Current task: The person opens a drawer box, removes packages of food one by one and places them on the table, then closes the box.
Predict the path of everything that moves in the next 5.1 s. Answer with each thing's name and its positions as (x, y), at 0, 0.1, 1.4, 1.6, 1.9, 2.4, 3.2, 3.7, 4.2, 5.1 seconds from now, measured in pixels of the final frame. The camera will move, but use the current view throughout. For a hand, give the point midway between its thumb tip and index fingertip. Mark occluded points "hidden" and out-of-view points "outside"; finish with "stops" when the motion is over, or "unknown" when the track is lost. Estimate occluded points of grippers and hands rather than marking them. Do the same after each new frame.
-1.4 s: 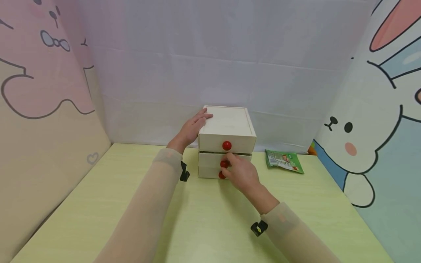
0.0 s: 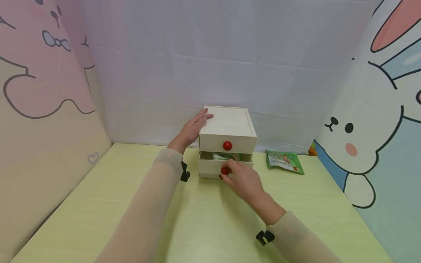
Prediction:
white drawer with red knob: (222, 165) (223, 165) (224, 172) (224, 173) (224, 174) (224, 176) (224, 180) (224, 183) (224, 185) (225, 189)
right hand: (222, 174) (222, 175) (223, 183) (223, 184) (223, 185) (224, 187) (224, 192) (225, 196) (224, 198) (224, 202)

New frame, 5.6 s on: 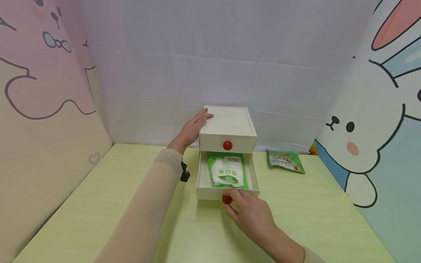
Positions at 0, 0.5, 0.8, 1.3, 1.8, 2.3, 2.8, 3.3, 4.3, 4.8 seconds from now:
green and white food packet: (228, 170) (228, 170) (228, 170) (228, 170) (228, 170) (219, 168) (218, 167) (218, 166) (222, 166) (226, 166)
right hand: (224, 202) (225, 202) (227, 198) (224, 177) (220, 177) (218, 184) (219, 184) (219, 180) (226, 163) (230, 162)

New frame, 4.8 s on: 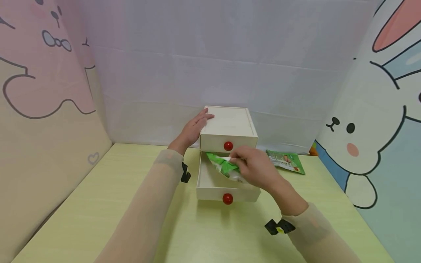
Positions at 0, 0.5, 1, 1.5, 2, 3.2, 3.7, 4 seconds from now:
green and white food packet: (228, 167) (234, 169) (247, 167) (271, 161) (295, 161) (327, 170) (326, 178) (326, 183)
right hand: (230, 162) (236, 161) (250, 156) (276, 147) (303, 146) (331, 156) (329, 166) (324, 173)

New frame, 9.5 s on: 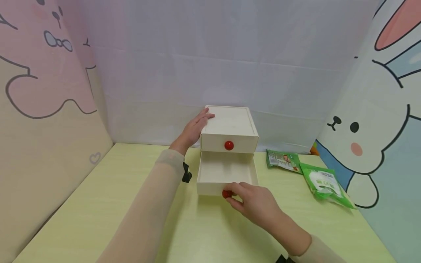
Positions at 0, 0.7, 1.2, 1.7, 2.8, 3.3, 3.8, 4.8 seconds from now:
white drawer with red knob: (226, 185) (225, 176) (224, 170) (224, 164) (224, 159) stops
right hand: (226, 196) (225, 186) (225, 179) (225, 172) (224, 163) (224, 163) (229, 170) (223, 178)

